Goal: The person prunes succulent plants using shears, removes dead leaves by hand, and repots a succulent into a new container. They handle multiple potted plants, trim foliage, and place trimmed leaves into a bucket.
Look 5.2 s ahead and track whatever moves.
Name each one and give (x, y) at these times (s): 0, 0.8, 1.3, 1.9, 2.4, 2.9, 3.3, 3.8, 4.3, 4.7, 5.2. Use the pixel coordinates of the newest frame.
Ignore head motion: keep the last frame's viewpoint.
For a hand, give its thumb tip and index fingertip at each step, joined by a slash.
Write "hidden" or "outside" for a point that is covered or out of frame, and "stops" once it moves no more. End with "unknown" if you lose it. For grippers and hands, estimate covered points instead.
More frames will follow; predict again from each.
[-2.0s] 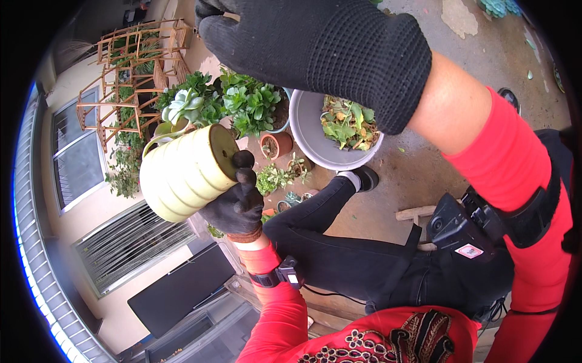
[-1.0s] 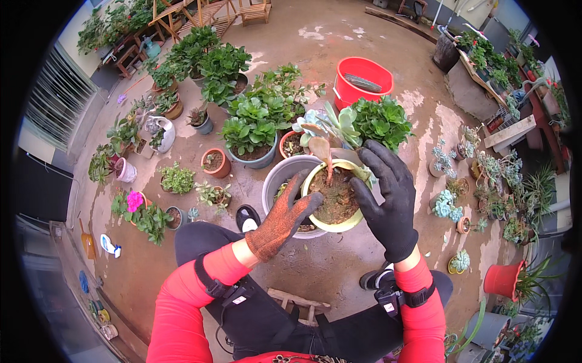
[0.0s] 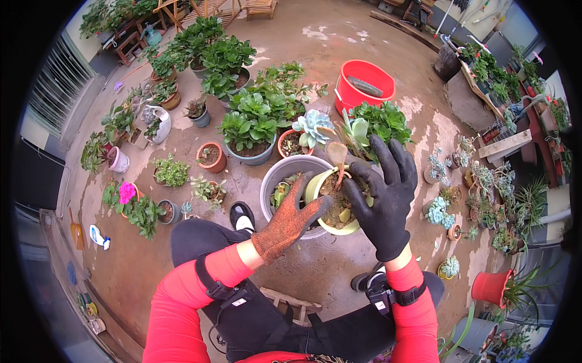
pale green ribbed pot with long-stemmed succulent: (338, 201) (327, 190) (316, 183) (316, 203) (316, 200) (320, 196) (317, 189) (314, 185) (327, 198) (324, 200) (327, 194)
left hand: (320, 209)/(323, 181) (311, 186)/(308, 167) (302, 186)/(295, 162) (315, 208)/(303, 171) (307, 203)/(307, 169) (304, 193)/(307, 169) (294, 186)/(301, 169) (293, 184)/(294, 163) (312, 199)/(307, 172) (318, 201)/(304, 173) (313, 192)/(304, 171)
right hand: (353, 183)/(358, 169) (343, 209)/(345, 199) (358, 191)/(361, 177) (327, 184)/(329, 166) (329, 205)/(322, 188) (337, 207)/(327, 192) (363, 193)/(359, 181) (359, 184)/(367, 164) (357, 174)/(365, 170) (348, 182)/(353, 173) (363, 177)/(367, 171)

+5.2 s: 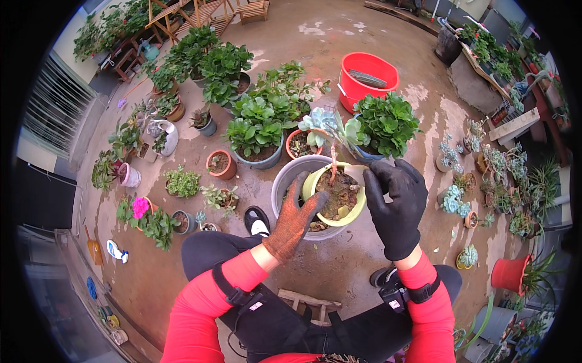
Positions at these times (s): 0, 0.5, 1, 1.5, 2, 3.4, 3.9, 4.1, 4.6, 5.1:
pale green ribbed pot with long-stemmed succulent: (336, 194) (321, 182) (336, 190) (350, 203) (346, 242) (363, 227) (359, 230) (359, 229) (346, 216) (324, 200)
left hand: (322, 194)/(313, 173) (310, 189)/(303, 163) (317, 200)/(312, 172) (319, 195)/(324, 177) (308, 199)/(319, 186) (334, 184)/(342, 173) (343, 188)/(348, 178) (336, 186)/(342, 178) (331, 202)/(337, 196) (295, 173)/(313, 165)
right hand: (370, 175)/(374, 169) (374, 186)/(378, 175) (354, 198)/(341, 191) (356, 216)/(356, 191) (356, 247)/(362, 213) (378, 236)/(370, 221) (375, 240)/(366, 228) (366, 256)/(364, 225) (363, 222)/(363, 203) (369, 222)/(359, 198)

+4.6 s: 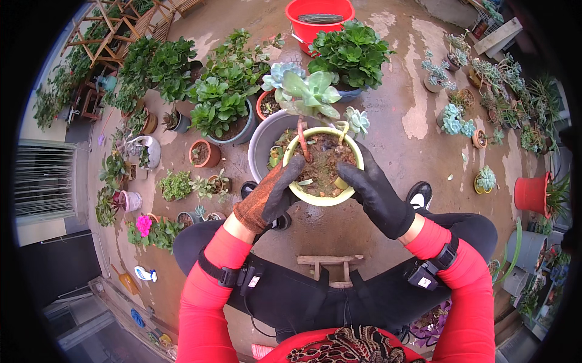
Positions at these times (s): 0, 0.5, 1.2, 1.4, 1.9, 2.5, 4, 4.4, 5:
pale green ribbed pot with long-stemmed succulent: (323, 166) (287, 157) (303, 182) (305, 182) (303, 168) (311, 163) (312, 168) (291, 184) (280, 181)
left hand: (298, 156)/(310, 147) (247, 138)/(269, 123) (266, 158)/(291, 143) (274, 154)/(299, 143) (275, 149)/(295, 140) (286, 143)/(304, 136) (286, 169)/(297, 147) (267, 169)/(279, 148) (252, 162)/(274, 147)
right hand: (339, 168)/(339, 145) (344, 167)/(330, 142) (344, 136)/(325, 128) (347, 141)/(328, 133) (356, 150)/(342, 147) (346, 169)/(345, 151) (338, 194)/(345, 185) (345, 170)/(354, 156) (351, 155)/(347, 136)

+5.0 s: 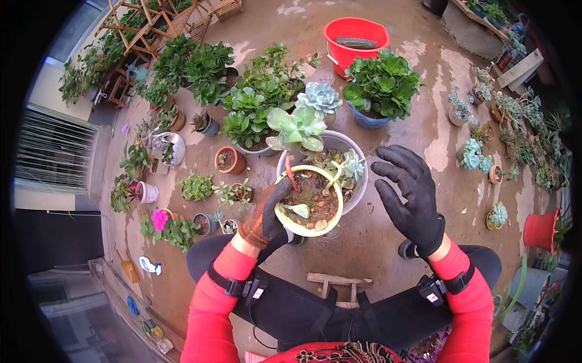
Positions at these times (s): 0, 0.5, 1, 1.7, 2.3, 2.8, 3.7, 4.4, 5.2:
pale green ribbed pot with long-stemmed succulent: (309, 200) (331, 204) (331, 205) (323, 202) (335, 227) (364, 230) (362, 226) (349, 229) (352, 230)
left hand: (287, 178)/(307, 167) (311, 192)/(322, 177) (313, 200)/(327, 184) (304, 182)/(318, 177) (299, 197)/(318, 188) (343, 215)/(357, 201) (338, 217)/(359, 200) (329, 216)/(346, 203) (335, 201)/(346, 204)
right hand: (380, 184)/(379, 166) (369, 185)/(353, 168) (368, 182)/(359, 153) (392, 170)/(385, 156) (378, 186)/(373, 166) (378, 189)/(368, 161) (386, 179)/(376, 171) (373, 181)/(359, 175) (371, 182)/(362, 174)

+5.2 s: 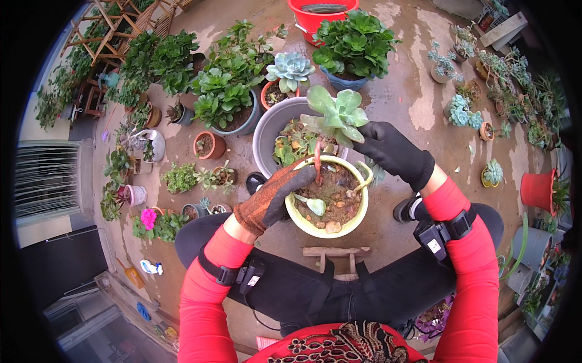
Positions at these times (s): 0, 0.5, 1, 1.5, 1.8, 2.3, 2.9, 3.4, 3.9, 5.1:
pale green ribbed pot with long-stemmed succulent: (327, 196) (318, 183) (144, 209) (191, 274) (224, 266) (226, 257) (221, 257) stops
left hand: (311, 168)/(326, 171) (299, 153)/(321, 157) (143, 190)/(156, 161) (192, 270)/(196, 258) (230, 263)/(230, 251) (232, 254)/(232, 244) (215, 260)/(214, 255) (177, 249)/(179, 238) (166, 185)/(183, 148) (322, 121)/(318, 124)
right hand: (349, 142)/(339, 136) (369, 119)/(356, 117) (392, 119)/(376, 116) (376, 145)/(368, 143) (377, 156)/(372, 155) (372, 165)/(369, 162) (379, 152)/(373, 149) (488, 151)/(469, 133) (528, 232)/(522, 222) (483, 188)/(478, 190)

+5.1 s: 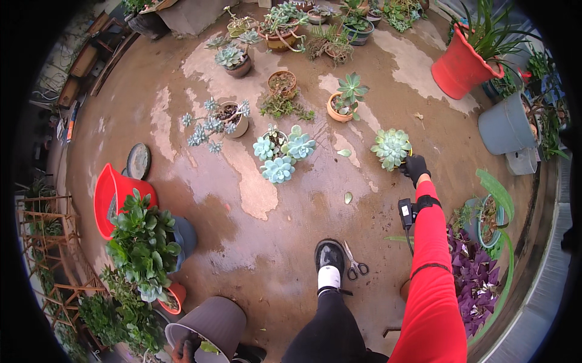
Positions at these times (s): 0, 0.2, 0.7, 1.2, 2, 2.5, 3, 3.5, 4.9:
yellow ribbed pot with rosette succulent: (393, 150) (390, 157) (369, 208) outside outside (157, 356) (167, 358) (167, 356) (160, 351)
left hand: (186, 342)/(190, 334) (185, 341)/(188, 334) outside/(176, 361) outside outside outside outside outside outside
right hand: (404, 153)/(401, 160) (401, 162)/(399, 169) (399, 205)/(394, 210) outside outside outside/(157, 361) outside/(156, 360) outside/(155, 357) outside/(157, 360)

